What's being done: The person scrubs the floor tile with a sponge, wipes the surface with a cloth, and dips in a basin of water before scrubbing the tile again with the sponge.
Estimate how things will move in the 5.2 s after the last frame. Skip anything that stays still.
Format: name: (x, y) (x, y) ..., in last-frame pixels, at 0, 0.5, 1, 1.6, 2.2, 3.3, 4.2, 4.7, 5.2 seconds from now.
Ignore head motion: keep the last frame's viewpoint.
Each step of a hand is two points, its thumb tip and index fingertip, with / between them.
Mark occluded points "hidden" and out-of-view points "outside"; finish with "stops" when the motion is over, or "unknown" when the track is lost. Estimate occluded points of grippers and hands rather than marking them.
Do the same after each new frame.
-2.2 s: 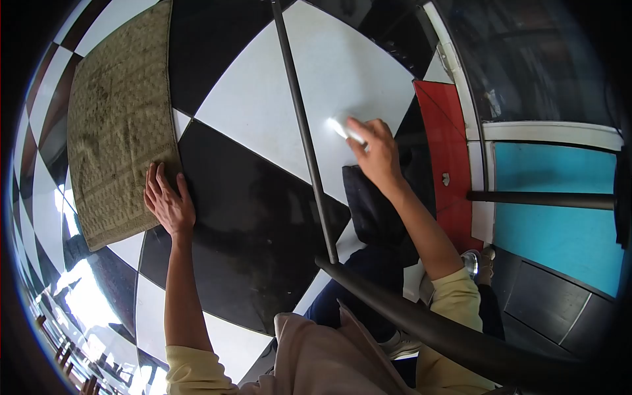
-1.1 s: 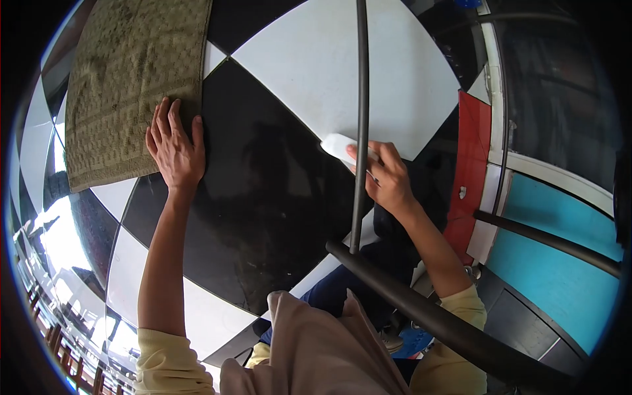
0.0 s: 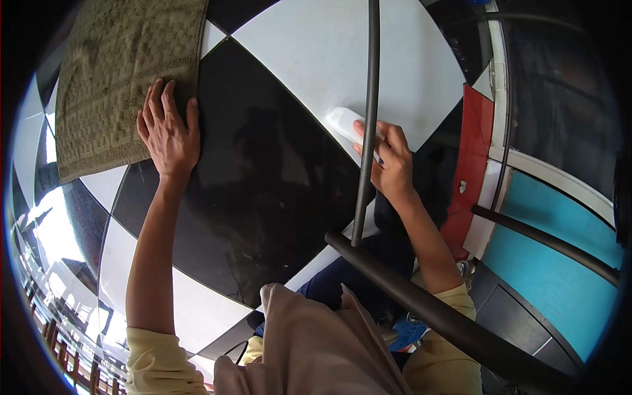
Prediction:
white scrubbing sponge: (354, 128) (376, 148) (377, 154) (362, 150) (387, 156) (420, 84) (417, 85) (395, 105) (385, 112)
right hand: (364, 149)/(360, 128) (379, 162)/(378, 143) (379, 167)/(379, 149) (367, 166)/(366, 146) (380, 166)/(382, 145) (419, 94)/(427, 77) (417, 96)/(424, 75) (394, 117)/(398, 93) (385, 129)/(385, 106)

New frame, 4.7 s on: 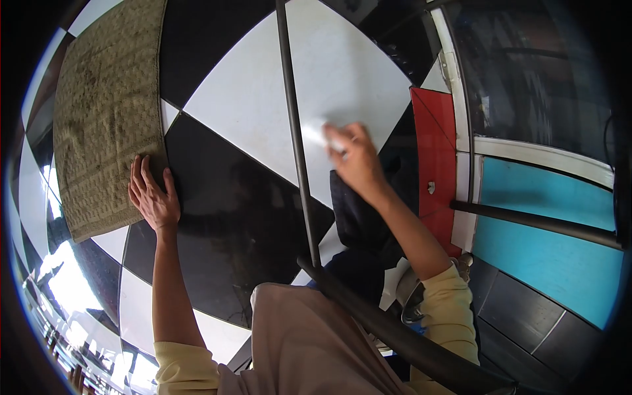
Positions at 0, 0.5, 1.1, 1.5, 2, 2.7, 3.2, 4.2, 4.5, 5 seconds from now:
white scrubbing sponge: (327, 136) (316, 147) (323, 152) (337, 128) (338, 131) (384, 78) (378, 67) (351, 87) (360, 82) (374, 80)
right hand: (330, 147)/(326, 126) (322, 161)/(314, 142) (327, 160)/(325, 139) (336, 142)/(337, 120) (341, 144)/(343, 122) (370, 87)/(377, 72) (375, 74)/(381, 60) (361, 90)/(361, 72) (360, 95)/(360, 76) (366, 92)/(366, 73)

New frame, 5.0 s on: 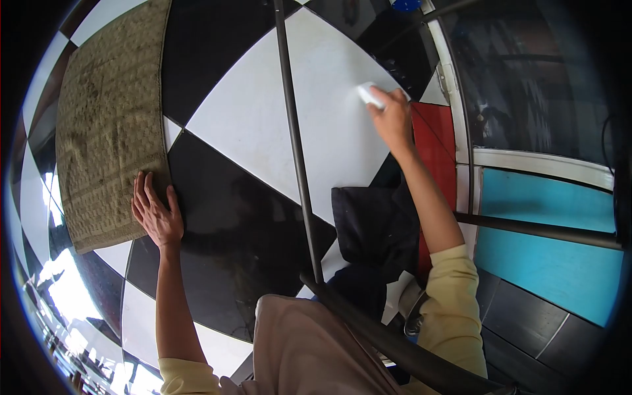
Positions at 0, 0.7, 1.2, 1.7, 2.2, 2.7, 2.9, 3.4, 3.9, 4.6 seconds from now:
white scrubbing sponge: (373, 97) (346, 119) (388, 82) (371, 88) (358, 90) (376, 78) (381, 76) (364, 87) (389, 75) (392, 66)
right hand: (366, 109)/(366, 90) (358, 119)/(360, 102) (376, 89)/(384, 75) (372, 94)/(375, 79) (362, 96)/(363, 80) (367, 87)/(369, 72) (377, 83)/(378, 70) (372, 89)/(372, 75) (387, 80)/(390, 68) (388, 71)/(390, 59)

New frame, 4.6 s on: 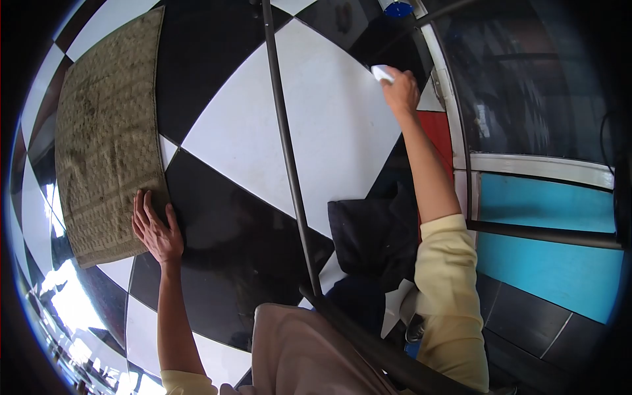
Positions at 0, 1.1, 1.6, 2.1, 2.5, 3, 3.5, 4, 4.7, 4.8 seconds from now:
white scrubbing sponge: (385, 75) (385, 76) (371, 67) (377, 72) (367, 63) (383, 74) (378, 69) (369, 63) (382, 80) (369, 87)
right hand: (382, 81)/(383, 69) (384, 86)/(383, 69) (374, 78)/(372, 61) (380, 83)/(379, 66) (371, 75)/(370, 58) (382, 82)/(381, 65) (377, 78)/(375, 60) (372, 74)/(368, 56) (377, 89)/(378, 73) (373, 96)/(374, 79)

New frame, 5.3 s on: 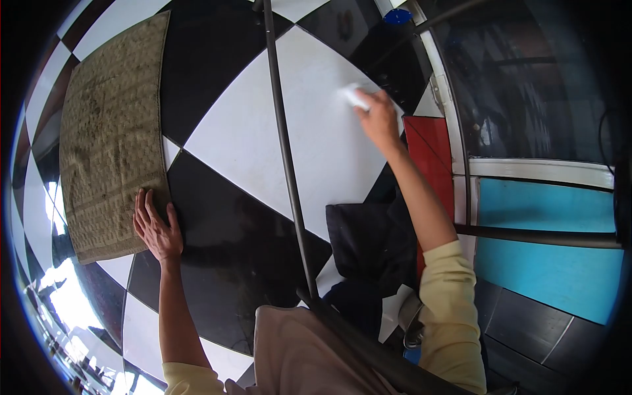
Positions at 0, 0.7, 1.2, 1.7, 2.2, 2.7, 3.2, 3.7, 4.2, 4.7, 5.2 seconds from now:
white scrubbing sponge: (358, 98) (368, 98) (356, 104) (332, 118) (324, 123) (330, 120) (346, 114) (333, 145) (313, 164) (316, 171) (324, 167)
right hand: (357, 107)/(356, 89) (370, 102)/(365, 88) (360, 109)/(355, 96) (341, 125)/(334, 111) (332, 131)/(322, 116) (337, 127)/(327, 113) (345, 125)/(338, 110) (338, 155)/(332, 136) (321, 172)/(313, 156) (319, 179)/(309, 163) (327, 181)/(319, 163)

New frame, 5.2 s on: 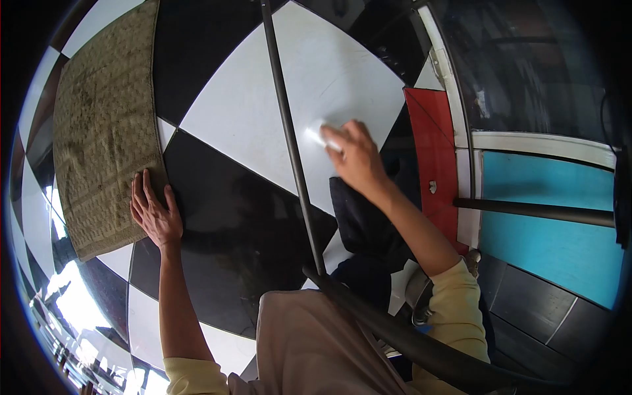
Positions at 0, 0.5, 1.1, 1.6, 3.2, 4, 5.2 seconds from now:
white scrubbing sponge: (327, 137) (337, 143) (366, 85) (355, 63) (368, 46) (365, 45) (353, 49)
right hand: (330, 152)/(322, 132) (342, 152)/(338, 133) (365, 92)/(367, 76) (355, 70)/(355, 56) (366, 49)/(376, 34) (361, 47)/(375, 33) (354, 49)/(367, 34)

